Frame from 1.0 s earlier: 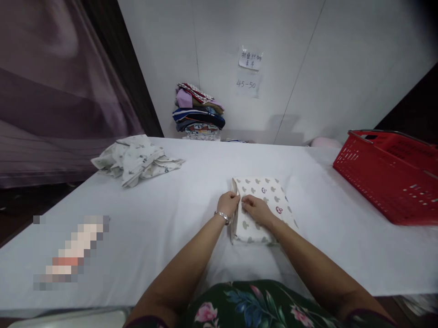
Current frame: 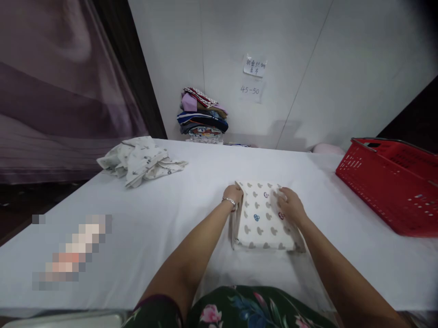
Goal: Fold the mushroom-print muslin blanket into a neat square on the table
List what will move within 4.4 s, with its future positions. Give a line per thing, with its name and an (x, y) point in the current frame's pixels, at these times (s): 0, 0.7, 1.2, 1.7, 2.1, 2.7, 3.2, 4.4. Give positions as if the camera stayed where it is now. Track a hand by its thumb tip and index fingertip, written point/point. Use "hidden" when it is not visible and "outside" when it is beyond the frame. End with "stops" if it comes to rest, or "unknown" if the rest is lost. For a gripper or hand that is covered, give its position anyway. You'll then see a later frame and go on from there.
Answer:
left hand: (241, 192)/(242, 194) (240, 186)/(241, 190) (235, 187)/(238, 191) (241, 196)/(239, 195) (238, 200)/(238, 200) (238, 213)/(237, 215) (241, 225)/(239, 226) (244, 241)/(237, 248)
right hand: (278, 197)/(276, 191) (270, 191)/(271, 184) (267, 190)/(269, 183) (256, 208)/(253, 202) (247, 221)/(244, 210) (249, 219)/(247, 209) (250, 221)/(247, 212) (241, 219)/(247, 226)

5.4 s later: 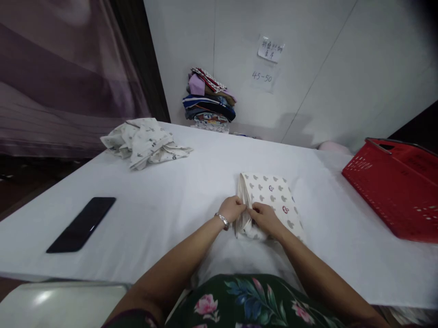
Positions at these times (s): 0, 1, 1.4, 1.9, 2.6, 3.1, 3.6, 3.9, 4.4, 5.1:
left hand: (244, 207)/(242, 208) (247, 202)/(244, 205) (248, 201)/(247, 203) (246, 182)/(247, 187) (247, 179)/(247, 183) (248, 175)/(246, 181) (246, 177)/(246, 175) (246, 179)/(246, 175) (246, 177)/(246, 176) (242, 175)/(240, 173)
right hand: (250, 210)/(255, 217) (250, 201)/(249, 205) (249, 193)/(249, 195) (248, 192)/(249, 194) (250, 183)/(248, 182) (250, 180)/(248, 179) (264, 175)/(264, 170) (278, 177)/(280, 176) (277, 176)/(281, 176) (275, 177)/(278, 173)

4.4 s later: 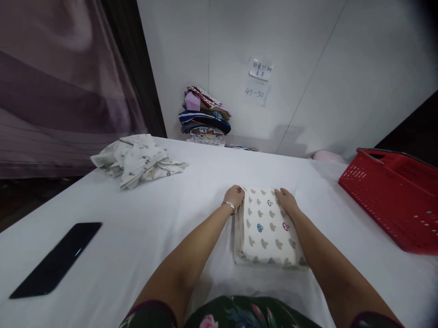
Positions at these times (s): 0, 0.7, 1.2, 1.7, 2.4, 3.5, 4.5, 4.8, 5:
left hand: (244, 193)/(244, 192) (240, 190)/(238, 188) (241, 190)/(239, 189) (240, 202)/(238, 199) (243, 211)/(241, 210) (241, 205)/(240, 213) (243, 221)/(241, 216) stops
right hand: (276, 190)/(280, 189) (274, 191)/(277, 186) (246, 205)/(242, 196) (247, 209)/(243, 199) (249, 217)/(241, 212) (246, 216)/(246, 219) (247, 219)/(244, 218) (247, 219)/(243, 218) (249, 218)/(246, 216)

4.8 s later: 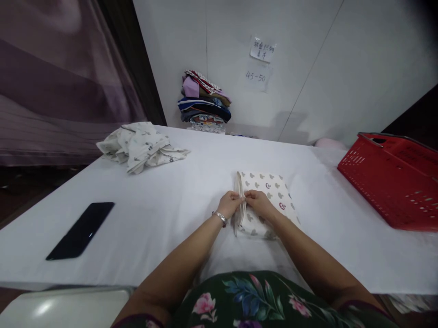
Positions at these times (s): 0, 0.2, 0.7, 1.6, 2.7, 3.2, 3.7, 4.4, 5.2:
left hand: (243, 199)/(239, 196) (242, 201)/(239, 196) (242, 201)/(240, 196) (243, 194)/(240, 197) (242, 189)/(242, 190) (243, 188)/(242, 191) (242, 188)/(242, 190) (242, 191)/(239, 193) (242, 189)/(243, 188)
right hand: (245, 200)/(242, 199) (248, 199)/(245, 197) (246, 200)/(243, 199) (250, 195)/(244, 194) (247, 195)/(242, 189) stops

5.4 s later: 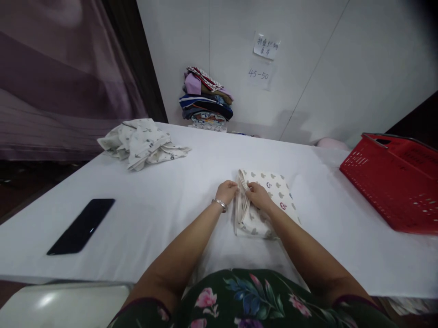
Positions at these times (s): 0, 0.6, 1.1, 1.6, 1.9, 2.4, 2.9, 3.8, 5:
left hand: (238, 189)/(239, 187) (242, 196)/(239, 197) (241, 194)/(243, 196) (237, 195)/(236, 193) (240, 197)/(237, 196) (239, 197)/(239, 198) (241, 198)/(241, 194) (240, 197)/(236, 194) (238, 194)/(236, 195)

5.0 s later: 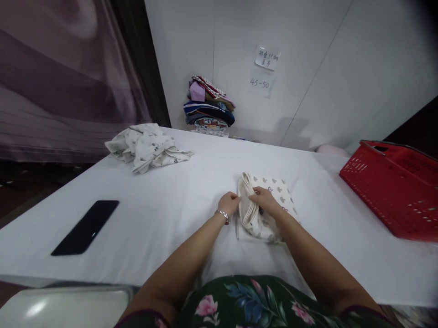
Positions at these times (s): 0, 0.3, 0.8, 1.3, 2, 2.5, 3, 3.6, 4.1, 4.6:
right hand: (251, 198)/(248, 192) (250, 198)/(248, 193) (245, 199)/(246, 194) (258, 195)/(254, 189) (250, 199)/(247, 194) (249, 199)/(246, 193) (247, 200)/(248, 198) (252, 198)/(250, 195) (248, 199)/(250, 187) (251, 199)/(253, 183)

